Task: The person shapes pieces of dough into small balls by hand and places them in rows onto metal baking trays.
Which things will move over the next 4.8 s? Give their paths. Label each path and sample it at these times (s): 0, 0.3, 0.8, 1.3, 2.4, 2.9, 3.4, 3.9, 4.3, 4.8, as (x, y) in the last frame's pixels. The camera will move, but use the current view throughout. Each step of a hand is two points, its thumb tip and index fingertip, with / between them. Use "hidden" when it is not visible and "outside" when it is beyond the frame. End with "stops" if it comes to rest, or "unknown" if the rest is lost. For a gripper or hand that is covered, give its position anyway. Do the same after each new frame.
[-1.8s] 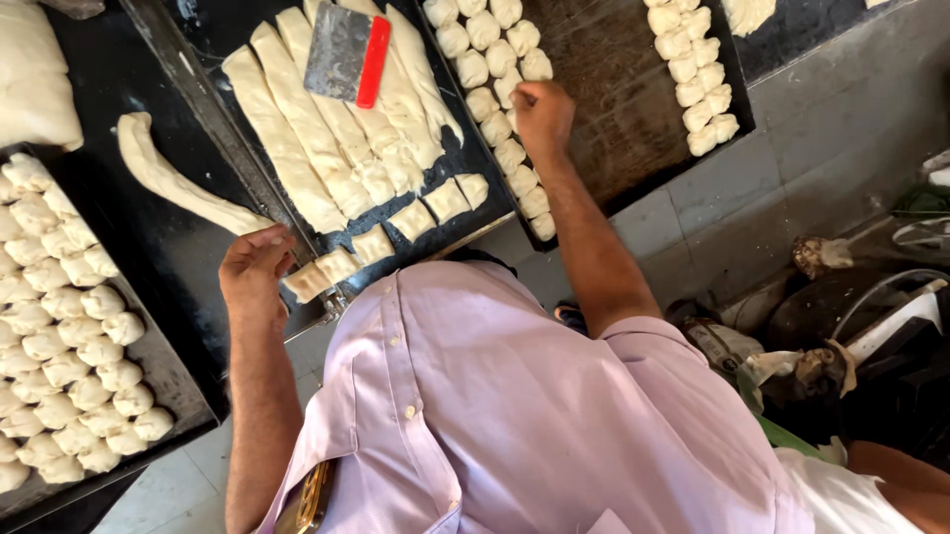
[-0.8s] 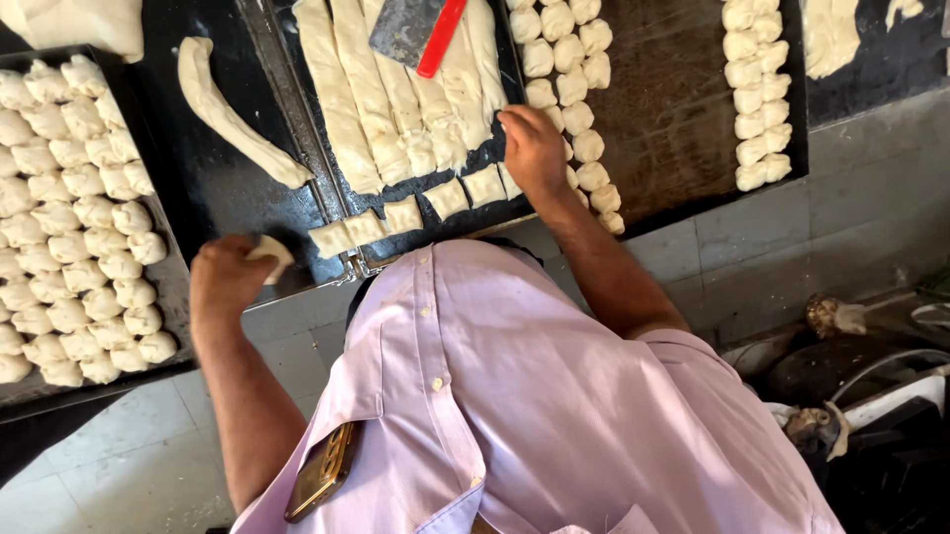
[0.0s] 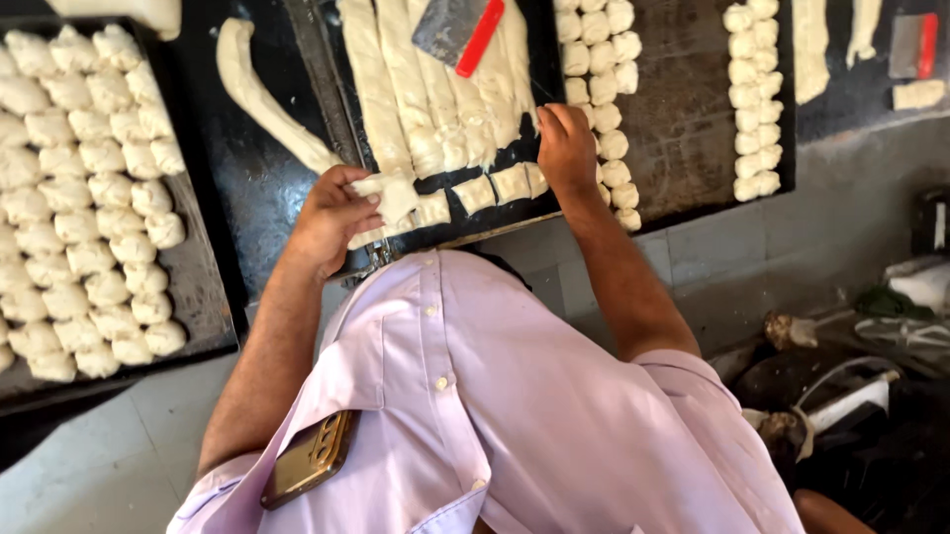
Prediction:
small dough piece: (386, 194) (401, 200) (421, 190) (446, 163) (474, 161) (513, 262) (453, 168) (452, 163) (475, 163) (665, 97)
left hand: (375, 197)/(369, 176) (385, 198)/(376, 182) (408, 188)/(395, 165) (451, 168)/(440, 151) (487, 182)/(461, 122) (432, 161)/(425, 177) (453, 185)/(445, 127) (439, 155)/(452, 138) (452, 165)/(467, 151) (368, 195)/(348, 181)
right hand: (539, 124)/(539, 107) (521, 111)/(512, 104) (511, 140)/(513, 127) (467, 175)/(471, 163) (469, 160)/(473, 144) (526, 275)/(518, 254) (465, 155)/(475, 149) (465, 178)/(457, 160) (486, 177)/(494, 148) (692, 99)/(695, 93)

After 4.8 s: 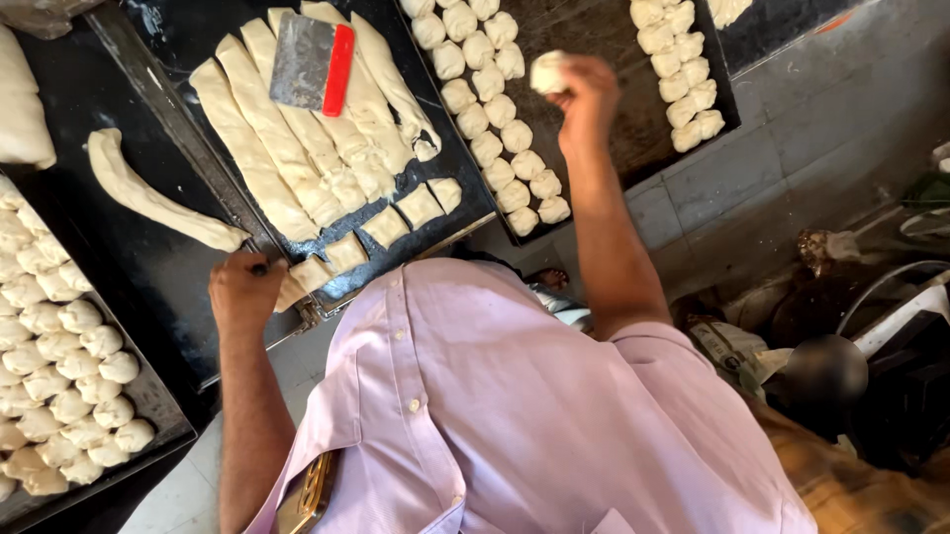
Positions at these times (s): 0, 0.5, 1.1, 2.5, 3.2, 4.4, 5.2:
small dough piece: (549, 73) (517, 94) stops
small dough piece: (288, 291) (283, 276) (354, 228) (337, 214) (340, 214) (341, 211) (346, 222)
left hand: (283, 265)/(261, 257) (267, 279)/(256, 277) (315, 259)/(301, 237) (313, 230)/(304, 213) (331, 228)/(331, 204) (334, 242)/(301, 185) (310, 238)/(320, 219)
right hand: (568, 70)/(569, 62) (494, 130)/(494, 124) (360, 223)/(341, 213) (334, 234)/(319, 225) (333, 242)/(326, 236) (342, 203)/(350, 196) (338, 244)/(326, 213)

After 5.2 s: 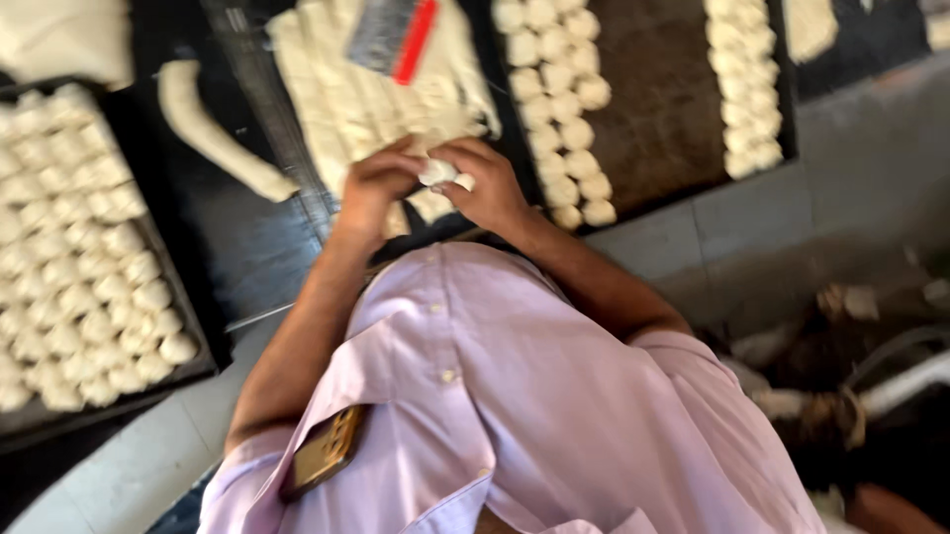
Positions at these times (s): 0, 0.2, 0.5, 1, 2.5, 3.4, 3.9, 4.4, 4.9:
small dough piece: (439, 172) (567, 122) (687, 94) (597, 115) stops
small dough piece: hidden (384, 218) (388, 212) (355, 184) (374, 169) (379, 162) (379, 155) (547, 128) (625, 141)
left hand: (406, 180)/(420, 163) (385, 190)/(379, 177) (397, 224)/(374, 202) (365, 197)/(357, 165) (390, 177)/(385, 157) (395, 174)/(377, 134) (386, 156)/(385, 135) (416, 192)/(411, 189) (411, 203)/(399, 194)
right hand: (437, 189)/(435, 155) (567, 132)/(587, 105) (699, 88)/(703, 90) (525, 137)/(527, 130) (395, 176)/(393, 146) (417, 158)/(412, 152) (393, 171)/(385, 159) (544, 137)/(558, 116) (629, 137)/(635, 137)

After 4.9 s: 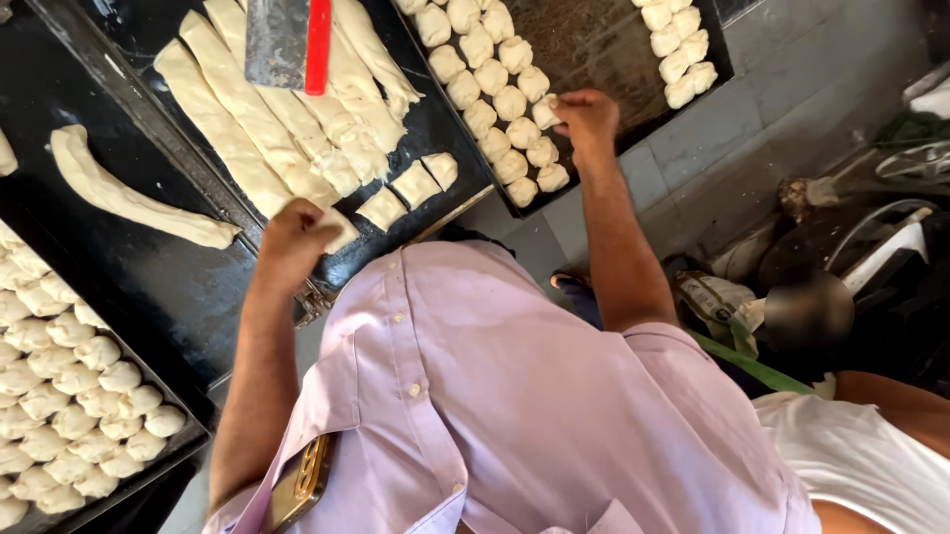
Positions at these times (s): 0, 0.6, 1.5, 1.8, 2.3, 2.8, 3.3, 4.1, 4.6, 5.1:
small dough piece: (546, 111) (515, 123) stops
small dough piece: (335, 228) (340, 180) (327, 172) (326, 168) (330, 179) (345, 176) (337, 171) (333, 163) (550, 143) (545, 144)
left hand: (336, 232)/(322, 225) (315, 194)/(304, 174) (305, 198)/(290, 180) (302, 201)/(272, 163) (312, 210)/(307, 183) (333, 213)/(312, 186) (338, 202)/(316, 166) (328, 179)/(330, 152) (343, 183)/(346, 167) (336, 200)/(335, 188)
right hand: (554, 103)/(561, 100) (385, 132)/(376, 121) (338, 197)/(318, 185) (297, 179)/(293, 159) (302, 207)/(299, 186) (327, 191)/(330, 181) (371, 134)/(379, 143) (344, 193)/(338, 177) (547, 145)/(560, 126) (519, 118)/(518, 114)

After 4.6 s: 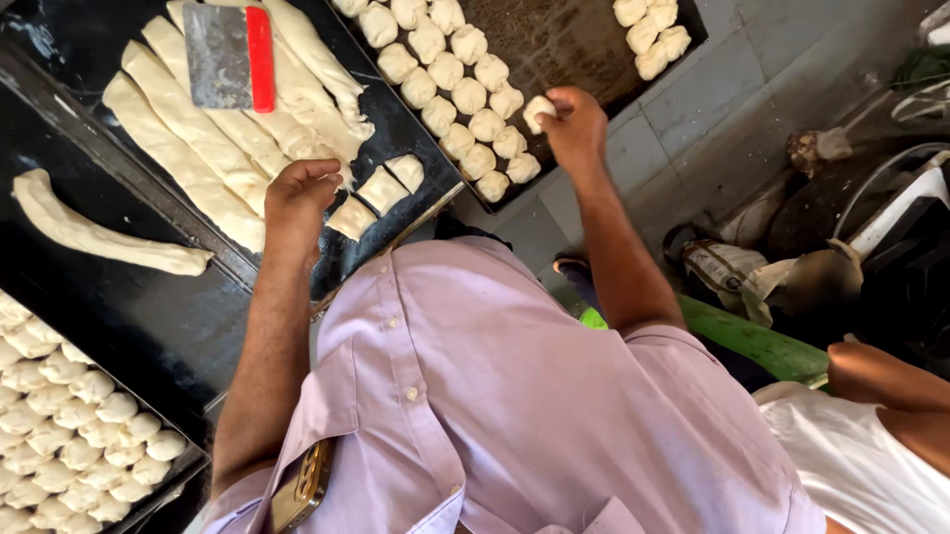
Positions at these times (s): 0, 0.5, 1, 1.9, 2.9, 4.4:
small dough piece: (352, 218) (352, 218) (363, 226) (324, 191) (339, 161) (561, 141)
left hand: (334, 180)/(335, 164) (331, 199)/(329, 187) (335, 216)/(315, 198) (332, 208)/(330, 179) (350, 195)/(325, 140) (353, 173)/(353, 160)
right hand: (538, 115)/(548, 93) (505, 89)/(503, 85) (364, 231)/(360, 217) (322, 196)/(316, 154) (369, 145)/(363, 126) (590, 111)/(592, 106)

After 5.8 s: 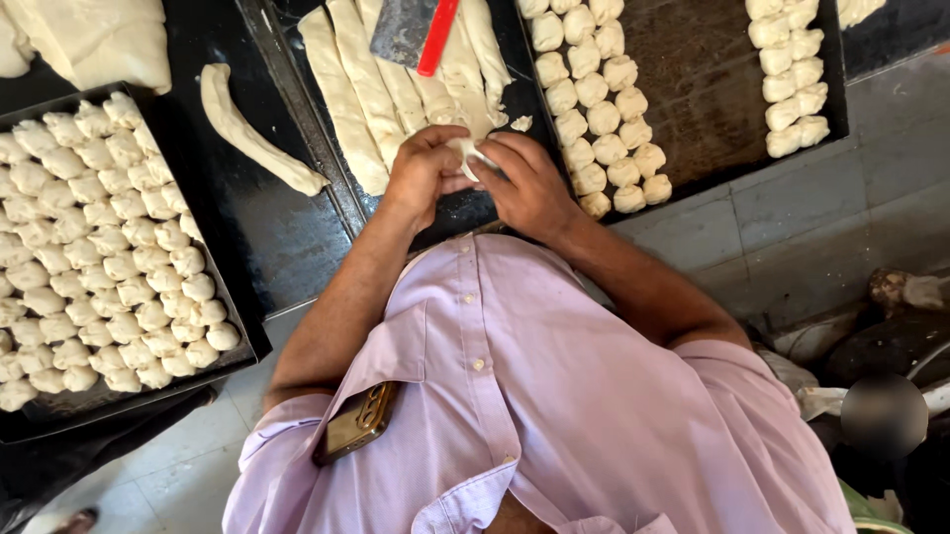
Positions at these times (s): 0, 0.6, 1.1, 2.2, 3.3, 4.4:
small dough piece: (469, 157) (484, 164) (524, 167) (487, 134) hidden hidden
small dough piece: hidden hidden hidden hidden (545, 150) (452, 158)
left hand: (460, 156)/(467, 134) (479, 186)/(471, 138) (458, 160)/(452, 144) (469, 146)/(476, 137) (470, 143)/(471, 131) (457, 160)/(445, 141)
right hand: (472, 179)/(474, 160) (480, 161)/(485, 148) (548, 132)/(515, 137) (495, 144)/(499, 115) (556, 161)/(554, 134) (515, 119)/(509, 108)

